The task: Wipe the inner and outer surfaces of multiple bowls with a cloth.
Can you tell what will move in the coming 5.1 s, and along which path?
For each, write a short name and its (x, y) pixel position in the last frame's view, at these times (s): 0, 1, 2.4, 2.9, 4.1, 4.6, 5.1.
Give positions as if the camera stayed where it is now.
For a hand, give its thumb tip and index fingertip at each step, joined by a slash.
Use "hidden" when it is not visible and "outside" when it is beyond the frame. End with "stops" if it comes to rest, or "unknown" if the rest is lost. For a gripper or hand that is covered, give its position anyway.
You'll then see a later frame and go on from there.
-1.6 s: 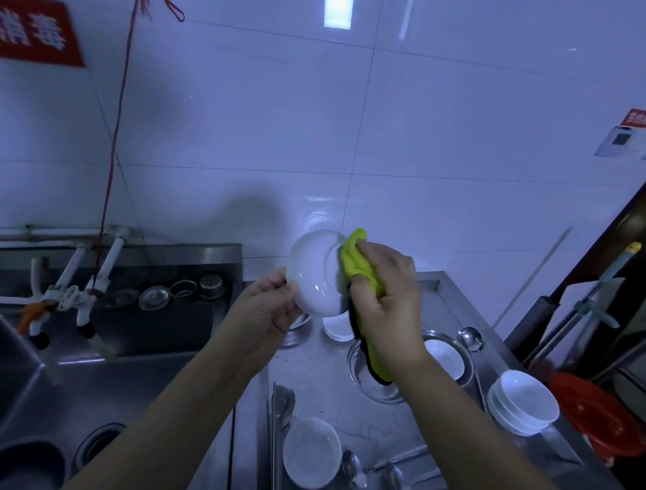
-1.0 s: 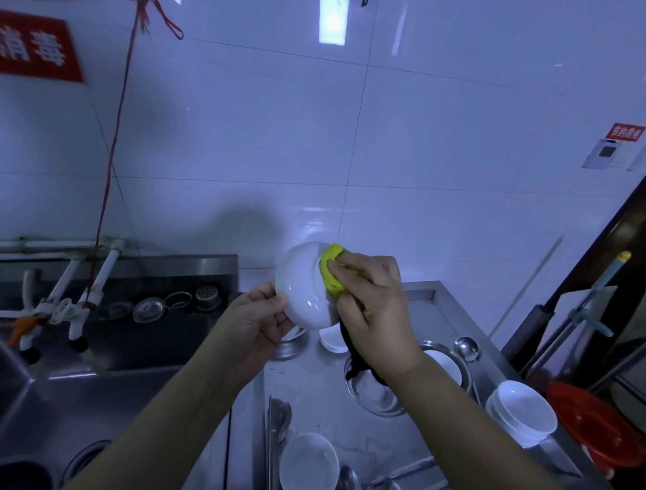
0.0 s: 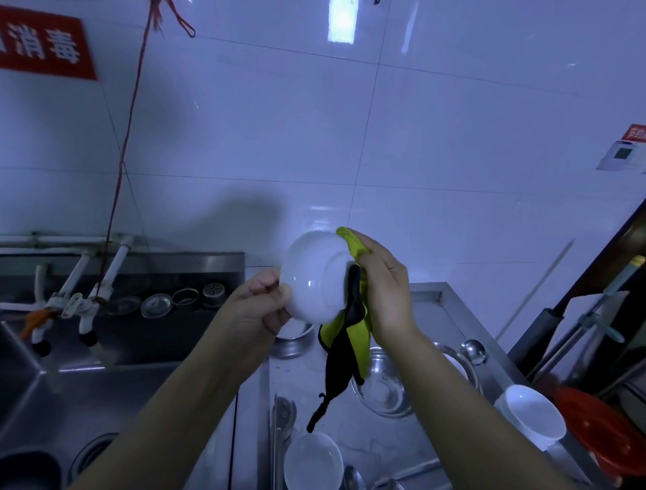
yellow-green cloth: (348, 323) (332, 292) (309, 327) (352, 364) (386, 366) (381, 372) (387, 408)
white ceramic bowl: (317, 277) (301, 281) (270, 323) (350, 310) (348, 317) (347, 324) (347, 324)
left hand: (296, 290)/(310, 273) (281, 285)/(295, 278) (247, 314)/(262, 308) (332, 320)/(335, 317) (332, 327)/(338, 329) (321, 406)/(320, 401) (303, 430)/(303, 434)
right hand: (356, 260)/(340, 235) (335, 301)/(321, 269) (306, 334)/(305, 339) (352, 352)/(344, 337) (378, 359)/(374, 343) (373, 356)/(369, 343) (377, 388)/(376, 369)

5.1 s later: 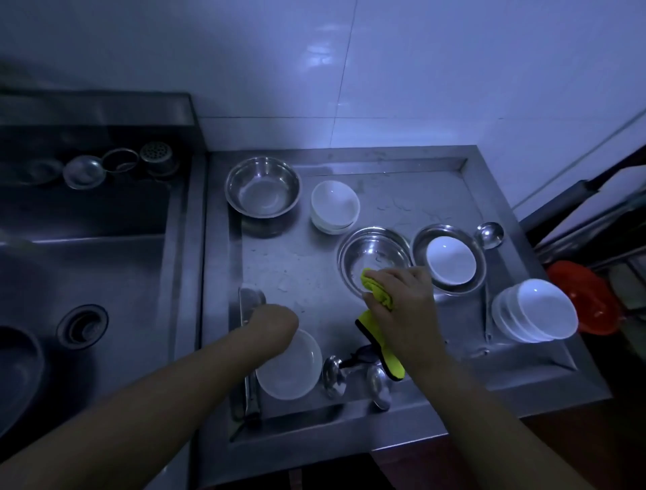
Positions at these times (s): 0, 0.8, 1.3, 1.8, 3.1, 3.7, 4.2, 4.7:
yellow-green cloth: (376, 323) (381, 365) (325, 328) (168, 294) (181, 185) (179, 203) (235, 251) (200, 242)
white ceramic bowl: (290, 364) (281, 328) (237, 265) (175, 161) (135, 18) (142, 41) (101, 151) (131, 162)
left hand: (276, 326)/(279, 327) (262, 353)/(274, 310) (214, 292)/(216, 220) (62, 129)/(116, 145) (125, 101)/outside (89, 75)/outside (54, 102)/outside (70, 122)/(54, 20)
right hand: (367, 298)/(368, 275) (373, 329)/(377, 305) (287, 314)/(331, 269) (132, 296)/(160, 220) (177, 168)/(162, 130) (172, 202)/(158, 147) (221, 211)/(224, 163) (209, 254)/(199, 185)

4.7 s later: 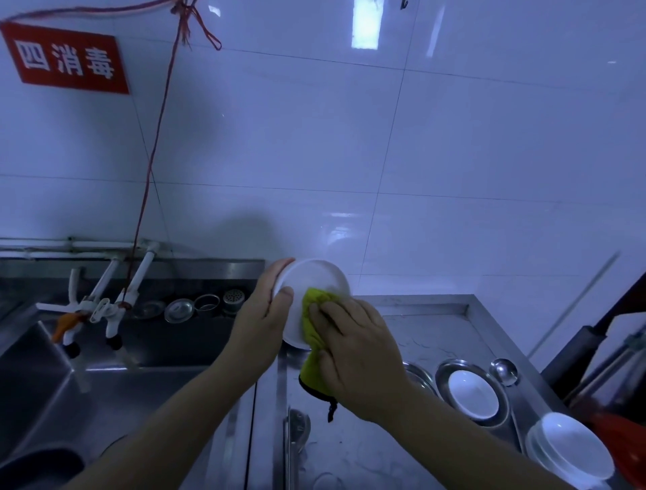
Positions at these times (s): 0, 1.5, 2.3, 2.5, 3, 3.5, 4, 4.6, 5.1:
yellow-green cloth: (315, 338) (320, 338) (348, 343) (347, 338) (353, 284) (371, 348) (356, 318) (335, 267) (359, 323)
white ceramic bowl: (311, 300) (312, 318) (333, 304) (328, 307) (330, 305) (342, 295) (329, 281) (320, 274) (328, 285)
left hand: (290, 287)/(298, 260) (307, 285)/(325, 273) (302, 340)/(315, 315) (299, 349)/(310, 345) (338, 307)/(350, 309) (319, 299)/(335, 287) (306, 284)/(319, 274) (329, 289)/(339, 284) (312, 289)/(322, 283)
right hand: (322, 343)/(315, 312) (326, 338)/(321, 336) (348, 344)/(344, 334) (351, 342)/(340, 323) (349, 317)/(338, 288) (377, 280)/(363, 259) (367, 305)/(349, 289) (341, 279)/(333, 253) (367, 292)/(356, 265)

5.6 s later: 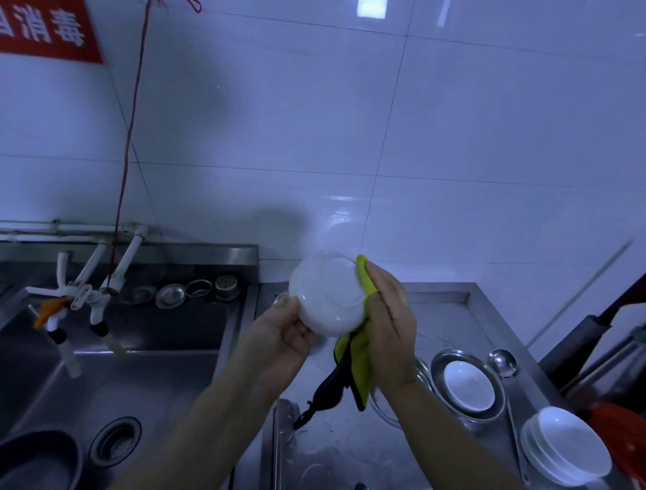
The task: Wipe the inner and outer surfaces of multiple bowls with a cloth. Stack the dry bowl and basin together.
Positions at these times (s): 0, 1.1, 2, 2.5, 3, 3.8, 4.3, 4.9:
yellow-green cloth: (355, 343) (428, 393) (419, 404) (324, 439) (321, 442) (321, 429) stops
white ceramic bowl: (328, 293) (350, 320) (361, 322) stops
steel basin holding a white bowl: (468, 386) (468, 386) (468, 386) (468, 386) (468, 386) (474, 375) (469, 376) (385, 304)
left hand: (297, 295)/(313, 286) (352, 325)/(355, 321) (348, 344)/(358, 327) (288, 400)/(292, 386) (311, 438)/(318, 421) (436, 381)/(434, 378) (434, 386)/(431, 379) (340, 319)/(344, 308)
right hand: (373, 293)/(363, 263) (441, 348)/(426, 333) (429, 351)/(417, 339) (342, 386)/(336, 371) (350, 428)/(336, 403) (507, 361)/(498, 363) (494, 359)/(489, 363) (410, 293)/(409, 297)

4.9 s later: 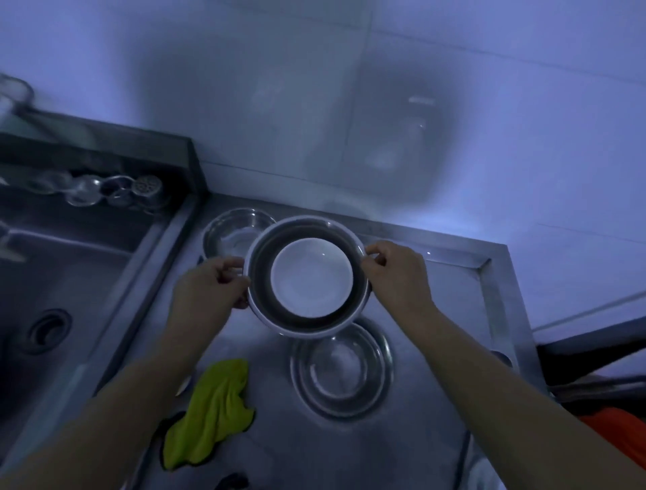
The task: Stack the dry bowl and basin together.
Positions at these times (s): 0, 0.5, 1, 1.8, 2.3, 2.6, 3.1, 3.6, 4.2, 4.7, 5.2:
white ceramic bowl: (302, 298) (302, 298) (302, 298) (302, 298) (307, 306) (280, 287) (235, 257) stops
white ceramic bowl: (306, 277) (306, 277) (306, 277) (306, 277) (308, 274) (288, 245) (234, 229) (234, 232) (238, 249) stops
white ceramic bowl: (301, 306) (301, 306) (301, 306) (301, 306) (301, 306) (301, 306) (301, 306) (301, 306) (310, 287) (258, 225) (233, 225)
steel basin holding a white bowl: (308, 277) (225, 224) (223, 234) (219, 239) stops
left hand: (242, 280)/(249, 267) (189, 231)/(194, 220) (192, 238)/(196, 232) (278, 275)/(268, 262) (282, 275)/(278, 272) (260, 249)/(257, 255) (209, 234)/(206, 239) (209, 236)/(205, 240) (278, 294)/(279, 292) (237, 245)/(228, 218) (212, 243)/(206, 221)
right hand: (370, 261)/(367, 268) (282, 216)/(276, 221) (282, 229)/(279, 232) (343, 266)/(345, 261) (331, 278)/(329, 279) (314, 246)/(313, 252) (256, 231)/(260, 239) (252, 232)/(262, 241) (327, 283)/(330, 281) (278, 224)/(280, 228) (252, 223)/(250, 229)

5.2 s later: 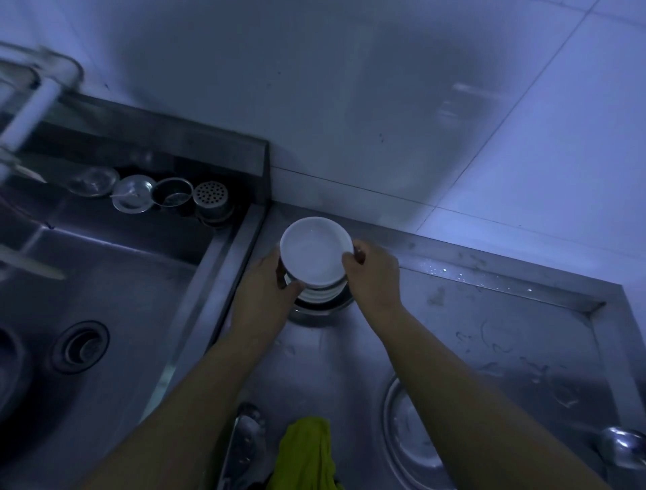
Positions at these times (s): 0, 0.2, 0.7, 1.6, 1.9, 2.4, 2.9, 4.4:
stack of white bowls: hidden hidden hidden outside outside outside (477, 348) (325, 233)
left hand: (304, 281)/(296, 252) (306, 283)/(297, 249) (304, 289)/(295, 252) outside outside outside (474, 415)/(458, 322) (299, 291)/(277, 234)
right hand: (349, 256)/(349, 265) (354, 259)/(353, 267) (361, 267)/(361, 272) outside outside outside (528, 342)/(516, 372) (380, 279)/(378, 282)

